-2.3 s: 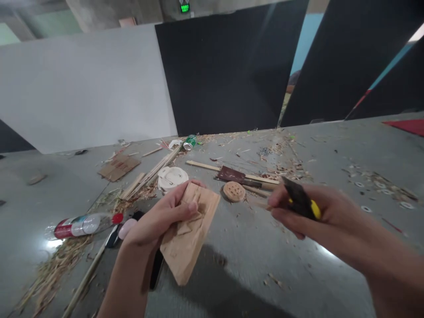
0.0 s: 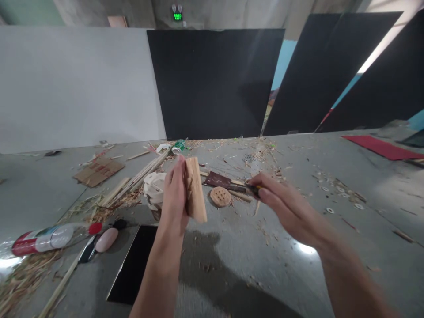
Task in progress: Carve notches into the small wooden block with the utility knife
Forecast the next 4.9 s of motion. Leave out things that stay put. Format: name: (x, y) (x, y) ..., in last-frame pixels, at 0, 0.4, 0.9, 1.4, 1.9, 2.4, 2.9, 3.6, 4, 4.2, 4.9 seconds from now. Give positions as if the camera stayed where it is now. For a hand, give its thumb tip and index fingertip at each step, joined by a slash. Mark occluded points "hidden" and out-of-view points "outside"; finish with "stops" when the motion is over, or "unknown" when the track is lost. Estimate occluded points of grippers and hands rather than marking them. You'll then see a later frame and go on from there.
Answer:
small carved wooden block: (195, 189) (208, 190) (214, 200) (215, 201) (216, 232) (210, 203) (208, 203) (211, 202) (228, 218) (216, 211) (229, 227)
yellow and black utility knife: (258, 190) (236, 213) (242, 211) (247, 188) (289, 162) (233, 208) (244, 196) (236, 208) (297, 161) (256, 183) (263, 178)
left hand: (190, 153)/(191, 172) (199, 156)/(201, 174) (209, 158)/(213, 177) (213, 163)/(217, 181) (222, 182)/(216, 206) (204, 162)/(204, 182) (204, 163)/(207, 182) (208, 161)/(211, 181) (227, 177)/(226, 196) (210, 167)/(213, 185) (222, 175)/(216, 197)
right hand: (255, 190)/(247, 193) (226, 218)/(231, 215) (233, 214)/(236, 208) (241, 189)/(241, 186) (278, 160)/(273, 167) (226, 215)/(227, 209) (234, 200)/(236, 196) (228, 215)/(231, 208) (290, 158)/(277, 165) (248, 186)/(246, 188) (252, 181)/(253, 181)

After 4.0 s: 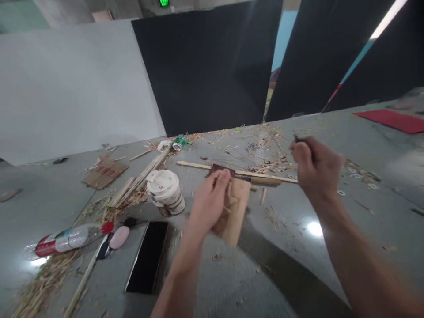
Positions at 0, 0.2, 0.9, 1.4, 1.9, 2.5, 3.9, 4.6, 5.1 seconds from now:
small carved wooden block: (233, 210) (219, 204) (233, 219) (212, 196) (212, 202) (218, 216) (219, 214) (210, 206) (210, 203)
yellow and black utility knife: (302, 144) (258, 172) (265, 166) (239, 206) (240, 203) (295, 144) (254, 168) (240, 195) (240, 192)
left hand: (228, 168)/(229, 188) (210, 160)/(215, 178) (222, 167)/(218, 191) (198, 154)/(198, 177) (209, 159)/(213, 180) (215, 169)/(208, 190) (221, 169)/(213, 192) (202, 163)/(195, 188) (201, 161)/(192, 187)
right hand: (294, 142)/(280, 151) (250, 175)/(249, 178) (255, 171)/(255, 170) (233, 217)/(233, 205) (237, 206)/(238, 196) (283, 144)/(279, 154) (252, 167)/(252, 170) (231, 202)/(235, 197) (231, 196)/(237, 192)

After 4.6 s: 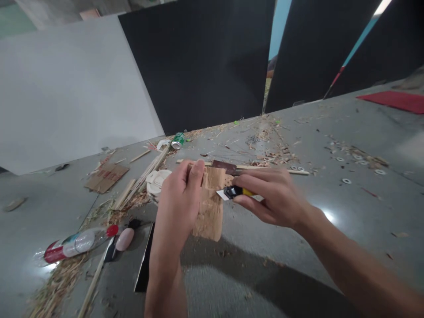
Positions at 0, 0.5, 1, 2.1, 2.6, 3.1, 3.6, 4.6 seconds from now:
small carved wooden block: (210, 204) (210, 202) (207, 206) (232, 309) outside outside outside (217, 298)
yellow and black utility knife: (240, 192) (240, 188) (240, 191) (256, 285) outside (237, 292) (234, 265) outside
left hand: (199, 161)/(193, 187) (198, 158)/(191, 186) (200, 162)/(191, 187) (241, 307)/(222, 267) outside outside outside/(213, 307) (208, 260)/(221, 284)
right hand: (232, 200)/(236, 194) (231, 193)/(237, 188) (230, 196)/(238, 191) (254, 299)/(259, 293) outside/(256, 309) outside/(240, 281) (224, 287)/(234, 259) outside

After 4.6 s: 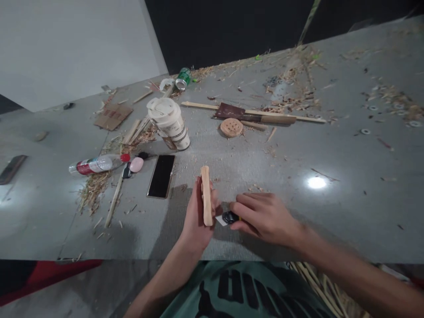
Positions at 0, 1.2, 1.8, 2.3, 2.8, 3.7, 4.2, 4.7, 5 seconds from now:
small carved wooden block: (207, 196) (209, 206) (210, 207) (213, 222) (201, 202) (209, 215) (206, 207) (192, 200) (203, 206)
yellow and black utility knife: (234, 217) (261, 157) (228, 213) (293, 115) (225, 216) (230, 213) (231, 197) (239, 192) (225, 205)
left hand: (203, 173)/(212, 191) (208, 184)/(212, 203) (207, 184)/(211, 196) (201, 191)/(207, 203) (194, 179)/(199, 188) (200, 189)/(204, 196) (201, 182)/(207, 195) (184, 177)/(192, 184) (192, 182)/(195, 187)
right hand: (229, 228)/(236, 218) (258, 157)/(261, 163) (224, 223)/(233, 212) (278, 126)/(269, 137) (218, 227)/(229, 218) (223, 226)/(232, 210) (228, 197)/(236, 183) (229, 198)/(236, 196) (219, 217)/(228, 209)

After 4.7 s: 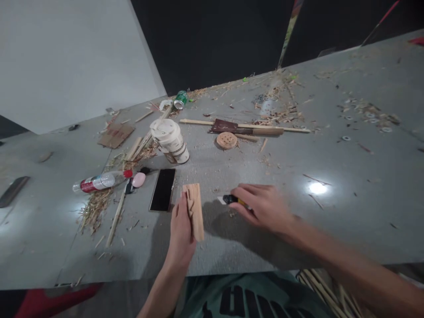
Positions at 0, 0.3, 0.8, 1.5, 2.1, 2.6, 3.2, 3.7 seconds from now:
small carved wooden block: (194, 211) (204, 217) (188, 217) (233, 265) (203, 227) (197, 218) (206, 225) (193, 227)
yellow and black utility knife: (237, 201) (225, 214) (258, 156) (267, 137) (223, 219) (245, 183) (230, 201) (254, 180)
left hand: (185, 189)/(193, 196) (193, 194)/(196, 199) (181, 197)/(191, 205) (211, 216)/(211, 224) (191, 199)/(197, 206) (186, 197)/(193, 207) (192, 201)/(201, 213) (184, 208)/(188, 211)
right hand: (228, 207)/(235, 205) (220, 226)/(229, 218) (253, 156)/(258, 165) (262, 148)/(255, 158) (217, 232)/(227, 220) (238, 183)/(241, 185) (220, 214)/(229, 205) (245, 180)/(253, 182)

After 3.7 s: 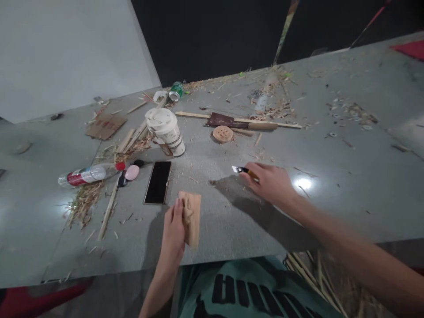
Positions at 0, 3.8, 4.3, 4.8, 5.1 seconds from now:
small carved wooden block: (190, 218) (191, 199) (197, 199) (200, 192) (199, 175)
yellow and black utility knife: (249, 172) (252, 181) stops
left hand: (181, 200)/(184, 203) (192, 187)/(185, 184) (196, 186)/(189, 184) (195, 182)/(202, 182) (191, 168)/(203, 162)

